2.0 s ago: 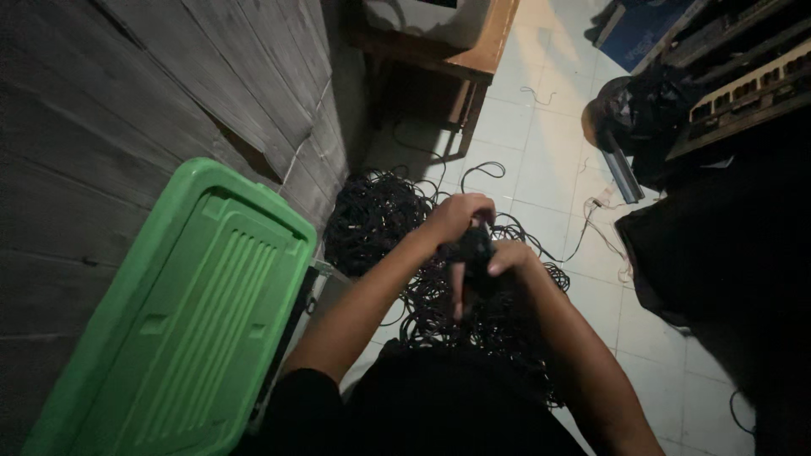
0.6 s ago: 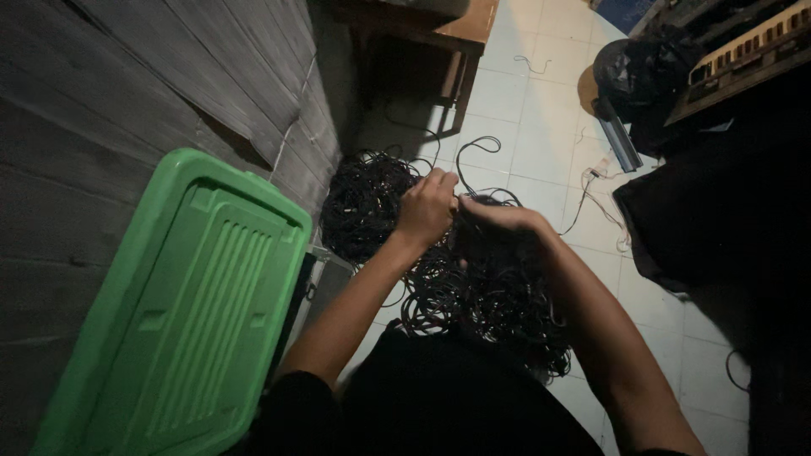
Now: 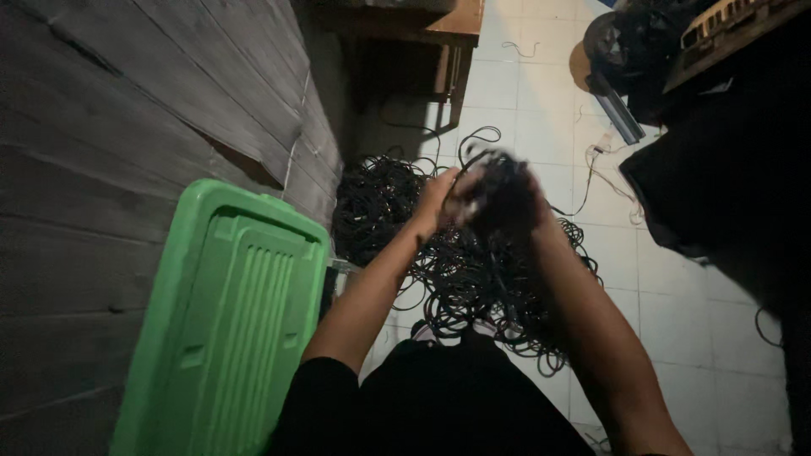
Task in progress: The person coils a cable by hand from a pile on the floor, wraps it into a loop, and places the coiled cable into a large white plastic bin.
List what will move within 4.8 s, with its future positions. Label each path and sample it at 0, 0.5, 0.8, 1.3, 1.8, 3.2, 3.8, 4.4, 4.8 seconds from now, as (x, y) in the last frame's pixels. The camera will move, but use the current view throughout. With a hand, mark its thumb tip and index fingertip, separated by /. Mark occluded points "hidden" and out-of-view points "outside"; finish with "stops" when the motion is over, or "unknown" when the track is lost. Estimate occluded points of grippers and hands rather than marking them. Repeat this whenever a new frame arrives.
black coiled cable: (501, 196) (570, 140) (556, 124) (499, 215) (522, 206) (511, 237) (616, 106) (529, 194) (518, 218)
left hand: (470, 191)/(469, 182) (468, 207)/(464, 208) (465, 170)/(462, 151) (465, 155)/(495, 134) (490, 167)/(491, 160) (445, 156)/(463, 132) (454, 205)/(447, 207) (481, 139)/(483, 126) (516, 114)/(502, 110)
right hand: (511, 161)/(468, 171) (527, 107)/(556, 76) (500, 111)/(519, 93) (479, 213)/(483, 215) (553, 196)/(493, 205) (500, 230)/(484, 232) (653, 99)/(630, 61) (510, 174)/(508, 195) (522, 234)/(509, 222)

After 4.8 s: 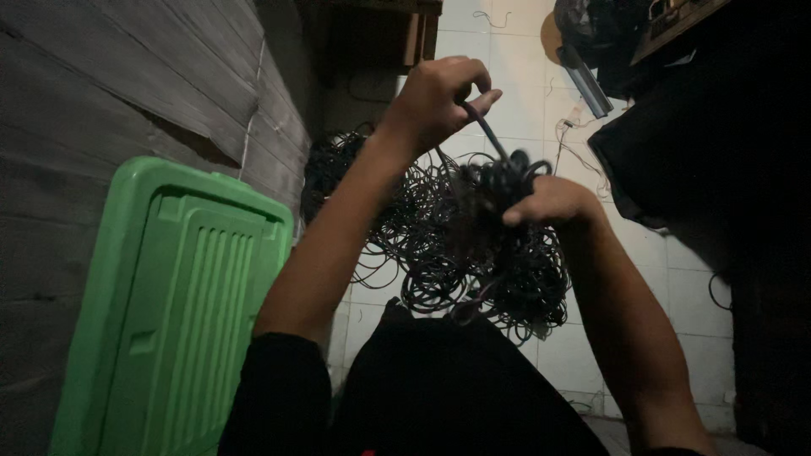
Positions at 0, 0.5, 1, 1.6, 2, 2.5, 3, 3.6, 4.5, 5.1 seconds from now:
black coiled cable: (501, 203) (535, 82) (577, 134) (506, 212) (485, 176) (479, 112) (569, 112) (491, 205) (583, 66) (543, 141)
left hand: (497, 95)/(482, 91) (492, 185)/(491, 202) (455, 189)/(454, 197) (479, 147)/(482, 144) (462, 146)/(462, 153) (484, 183)/(482, 182) (458, 186)/(459, 189) (502, 108)/(491, 116) (469, 158)/(463, 171) (420, 156)/(418, 154)
right hand: (505, 219)/(491, 207) (465, 114)/(478, 36) (506, 138)/(546, 119) (524, 177)/(489, 196) (502, 151)/(462, 150) (418, 151)/(439, 65) (495, 130)/(558, 60) (497, 227)/(506, 223) (589, 80)/(580, 58) (498, 172)/(518, 174)

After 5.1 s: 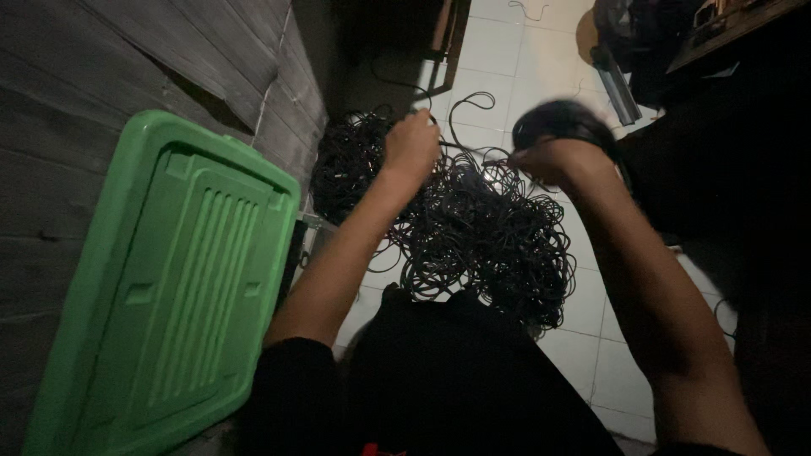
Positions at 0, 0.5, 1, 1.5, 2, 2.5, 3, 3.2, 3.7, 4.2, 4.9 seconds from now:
black coiled cable: (561, 133) (500, 267) (564, 131) (696, 107) (729, 138) (568, 97) (658, 50) (631, 65) (525, 154) (487, 184) (540, 91)
left hand: (433, 140)/(431, 138) (392, 134)/(391, 120) (399, 167)/(395, 147) (334, 224)/(319, 218) (292, 266)/(283, 277) (463, 188)/(448, 124) (499, 144)/(490, 155) (485, 131)/(477, 136) (469, 115)/(462, 117) (477, 123)/(467, 128) (489, 167)/(479, 153)
right hand: (512, 162)/(532, 165) (481, 245)/(460, 258) (642, 108)/(570, 71) (753, 77)/(720, 13) (711, 82)/(691, 13) (638, 84)/outside (628, 44)/(614, 21) (552, 87)/(559, 78) (502, 130)/(485, 152) (514, 162)/(466, 174) (477, 90)/(528, 42)

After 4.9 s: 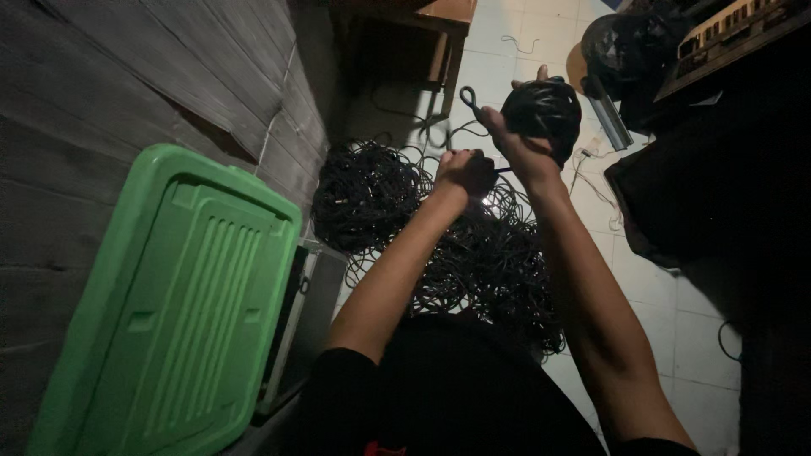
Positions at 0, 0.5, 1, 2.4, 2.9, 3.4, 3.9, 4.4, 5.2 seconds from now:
black coiled cable: (542, 117) (540, 143) (520, 247) (536, 156) (481, 234) (539, 191) (586, 150) (535, 195) (500, 261)
left hand: (494, 188)/(485, 174) (428, 153)/(447, 150) (362, 101)/(375, 99) (468, 173)/(480, 172) (461, 151)/(472, 153) (465, 190)/(477, 184) (465, 212)/(476, 206) (488, 188)/(489, 178) (477, 226)/(502, 223)
right hand: (482, 115)/(530, 72) (477, 169)/(492, 172) (499, 250)/(501, 249) (498, 147)/(504, 177) (493, 220)/(487, 231) (614, 170)/(515, 147) (634, 120)/(599, 98) (525, 170)/(495, 193) (522, 214)/(486, 219)

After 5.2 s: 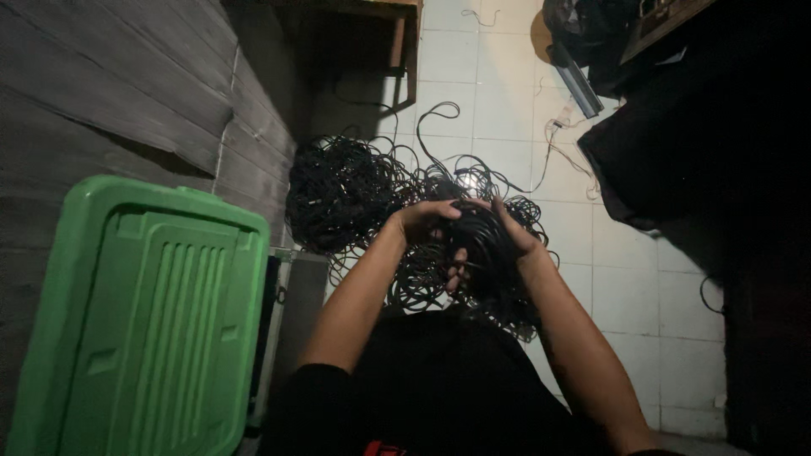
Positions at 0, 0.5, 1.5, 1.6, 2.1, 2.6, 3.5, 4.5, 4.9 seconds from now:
black coiled cable: (484, 247) (498, 237) (513, 162) (511, 144) outside outside outside outside outside
left hand: (458, 215)/(483, 210) (489, 206)/(496, 212) (503, 128)/(508, 138) (502, 106)/(509, 109) outside outside outside outside outside
right hand: (501, 198)/(467, 207) (509, 197)/(474, 216) (536, 115)/(517, 141) (539, 96)/(518, 119) outside outside outside outside outside

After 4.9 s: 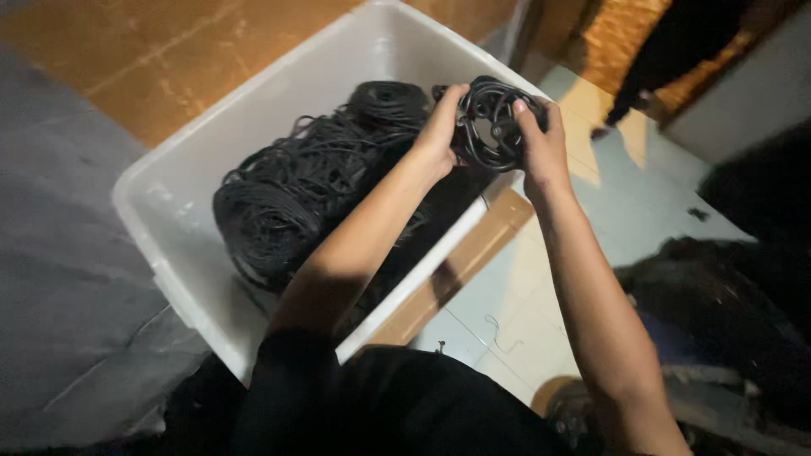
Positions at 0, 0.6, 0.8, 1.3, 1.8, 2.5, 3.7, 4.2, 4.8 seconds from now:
black coiled cable: (494, 124) (330, 43) (307, 53) (281, 67) (280, 48) (280, 48) hidden hidden hidden
left hand: (462, 86)/(481, 101) (296, 37)/(297, 51) (271, 53)/(264, 84) (261, 91)/(252, 106) (214, 111)/(197, 120) (206, 316)/(189, 336) outside outside outside
right hand: (521, 101)/(524, 96) (329, 23)/(336, 27) (303, 32)/(307, 37) (267, 50)/(267, 43) (221, 78)/(205, 67) (205, 289)/(177, 292) outside outside outside

